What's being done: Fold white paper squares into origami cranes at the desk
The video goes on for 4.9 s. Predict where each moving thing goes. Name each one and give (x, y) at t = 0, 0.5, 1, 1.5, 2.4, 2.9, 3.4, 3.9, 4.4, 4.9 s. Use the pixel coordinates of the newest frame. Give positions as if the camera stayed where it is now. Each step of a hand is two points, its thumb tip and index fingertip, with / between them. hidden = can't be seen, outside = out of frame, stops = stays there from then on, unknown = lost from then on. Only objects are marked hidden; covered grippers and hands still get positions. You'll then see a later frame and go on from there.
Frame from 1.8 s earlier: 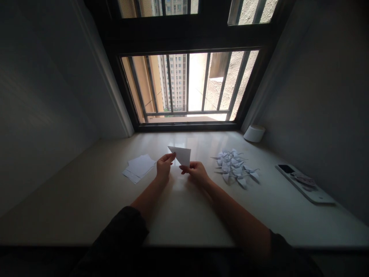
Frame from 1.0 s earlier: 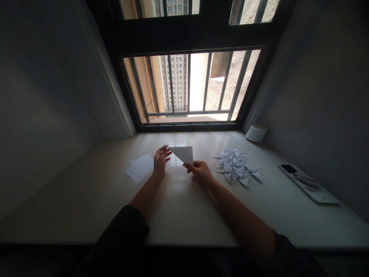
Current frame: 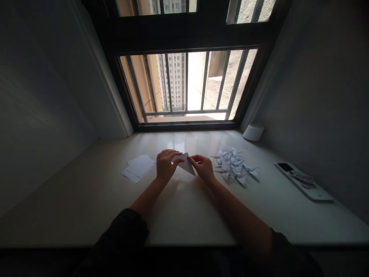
creased white paper square: (186, 162) (185, 162) (188, 163) (187, 152) (183, 153) (184, 154) (186, 150) (186, 155) (184, 160) (184, 159)
left hand: (184, 159)/(183, 155) (183, 157)/(180, 157) (188, 162)/(186, 158) (176, 152)/(175, 152) (175, 152)/(176, 154) (177, 154)/(175, 157) (178, 152)/(176, 155) (180, 154)/(175, 148) (183, 157)/(182, 151) (183, 157)/(181, 151)
right hand: (189, 157)/(189, 160) (190, 157)/(187, 161) (191, 157)/(190, 160) (199, 151)/(197, 156) (193, 154)/(194, 156) (193, 154)/(192, 156) (194, 153)/(196, 159) (194, 154)/(197, 152) (189, 157)/(189, 152) (189, 157)/(190, 151)

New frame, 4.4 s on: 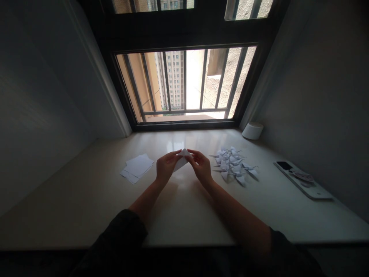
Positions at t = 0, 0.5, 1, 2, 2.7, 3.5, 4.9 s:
creased white paper square: (182, 159) (182, 159) (183, 159) (186, 157) (184, 156) (183, 157) (183, 152)
left hand: (181, 156)/(181, 151) (182, 157)/(180, 150) (182, 157)/(181, 151) (182, 157)/(179, 151) (179, 155)/(178, 151) (184, 160)/(182, 158) (173, 150)/(167, 143)
right hand: (187, 157)/(188, 151) (188, 157)/(189, 150) (187, 157)/(189, 151) (185, 159)/(185, 162) stops

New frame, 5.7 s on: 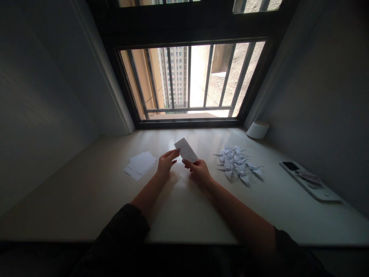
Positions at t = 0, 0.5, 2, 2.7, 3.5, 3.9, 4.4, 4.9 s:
left hand: (179, 150)/(178, 150) (163, 143)/(163, 144) (185, 155)/(184, 155) (179, 154)/(178, 157) (174, 150)/(174, 149) (180, 150)/(180, 153) (184, 155)/(175, 143) (184, 153)/(183, 148)
right hand: (184, 161)/(185, 164) (185, 163)/(186, 166) (188, 157)/(188, 159) (197, 152)/(196, 156) (192, 154)/(191, 154) (197, 150)/(195, 154) (198, 150)/(201, 148) (192, 154)/(192, 149)

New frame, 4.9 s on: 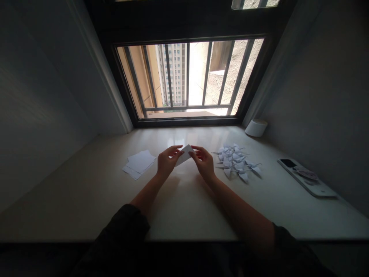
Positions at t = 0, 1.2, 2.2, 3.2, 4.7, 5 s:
creased white paper square: (184, 155) (185, 156) (186, 154) (185, 153) (175, 152) (177, 153)
left hand: (183, 152)/(182, 146) (183, 153)/(184, 148) (183, 153)/(180, 147) (184, 153)/(176, 141) (176, 153)/(171, 146) (176, 155)/(173, 147)
right hand: (191, 153)/(191, 148) (192, 153)/(193, 146) (186, 156)/(186, 160) (186, 156)/(187, 161) (193, 151)/(190, 157) (189, 155)/(190, 152)

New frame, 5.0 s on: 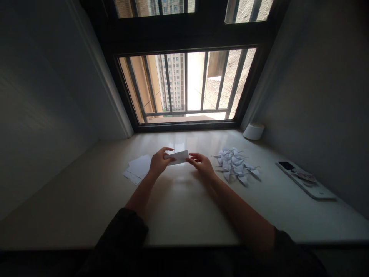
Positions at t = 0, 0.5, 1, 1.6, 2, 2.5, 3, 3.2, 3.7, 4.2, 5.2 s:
creased white paper square: (177, 157) (187, 149) (184, 152) (181, 154) (184, 153) (184, 153) (186, 151) (183, 153) (183, 152) (183, 150) (186, 153)
left hand: (176, 159)/(173, 151) (182, 155)/(179, 151) (179, 154)/(180, 155) (169, 149)/(168, 156) (162, 147)/(163, 151) (175, 151)/(172, 146) (181, 155)/(176, 150) (184, 157)/(180, 155) (179, 154)/(180, 155) (178, 153)/(178, 152) (176, 151)/(177, 153)
right hand: (189, 159)/(189, 156) (189, 157)/(188, 161) (184, 161)/(183, 166) (181, 164)/(181, 167) (185, 161)/(185, 164) (186, 160)/(186, 163) (190, 155)/(190, 160) (188, 158)/(189, 160) (192, 154)/(190, 159) (195, 154)/(195, 147) (193, 153)/(192, 155)

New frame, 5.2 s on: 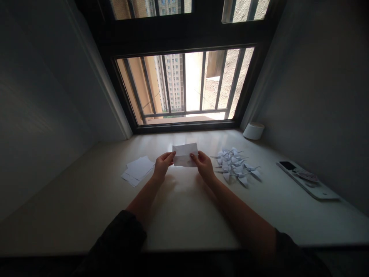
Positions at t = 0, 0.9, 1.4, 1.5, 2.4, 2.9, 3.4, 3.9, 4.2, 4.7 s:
creased white paper square: (185, 155) (189, 155) (185, 160) (185, 161) (186, 164) (185, 164) (185, 164) (183, 159) (184, 162) (187, 160)
left hand: (175, 152)/(176, 155) (173, 152)/(176, 154) (171, 156)/(173, 152) (171, 156)/(172, 152) (182, 161)/(184, 160) (183, 162)/(184, 161) (184, 161)/(183, 158) (181, 159)/(178, 151) (180, 159)/(177, 153) (180, 158)/(182, 157)
right hand: (192, 154)/(190, 156) (198, 151)/(195, 151) (193, 154)/(191, 156) (193, 155)/(191, 157) (192, 156)/(190, 152) (190, 159)/(190, 151) (189, 160)/(190, 151) (189, 160)/(192, 148) stops

